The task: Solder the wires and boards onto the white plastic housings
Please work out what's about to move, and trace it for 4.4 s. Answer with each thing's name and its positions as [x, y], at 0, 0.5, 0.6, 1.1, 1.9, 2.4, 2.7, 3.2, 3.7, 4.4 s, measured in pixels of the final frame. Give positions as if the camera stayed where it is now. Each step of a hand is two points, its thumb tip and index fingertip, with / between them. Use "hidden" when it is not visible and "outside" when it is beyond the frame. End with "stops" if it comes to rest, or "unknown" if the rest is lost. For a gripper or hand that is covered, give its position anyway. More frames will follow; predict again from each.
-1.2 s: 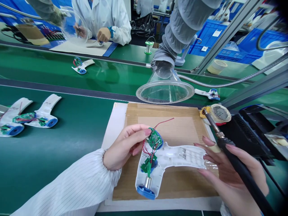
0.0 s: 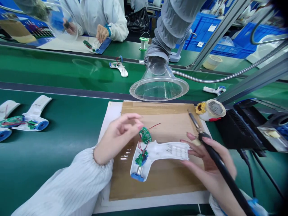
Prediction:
white plastic housing with circuit boards and wires: [152, 152] [153, 149] [153, 149] [154, 149] [154, 149] [154, 148] [154, 148] [154, 147] [153, 147] [154, 145]
black soldering iron: [209, 146] [198, 145] [197, 147] [206, 167] [204, 172] [206, 162] [202, 161] [201, 161] [180, 148] [179, 148]
thin solder wire: hidden [102, 141] [102, 147] [116, 143] [116, 142] [117, 142] [117, 141] hidden hidden [104, 140]
left hand: [141, 123]/[140, 122] [146, 132]/[152, 135] [150, 137]/[157, 137] [155, 141]/[155, 144] [153, 140]/[155, 143] [151, 137]/[154, 140] [152, 137]/[154, 140] [145, 127]/[146, 128] [151, 129]/[153, 125] [154, 141]/[156, 145]
right hand: [183, 159]/[202, 141] [176, 151]/[185, 135] [178, 151]/[185, 137] [198, 162]/[188, 157] [199, 166]/[186, 162] [193, 154]/[190, 151] [186, 155]/[184, 150] [187, 157]/[184, 151] [171, 146]/[168, 134] [170, 148]/[167, 135]

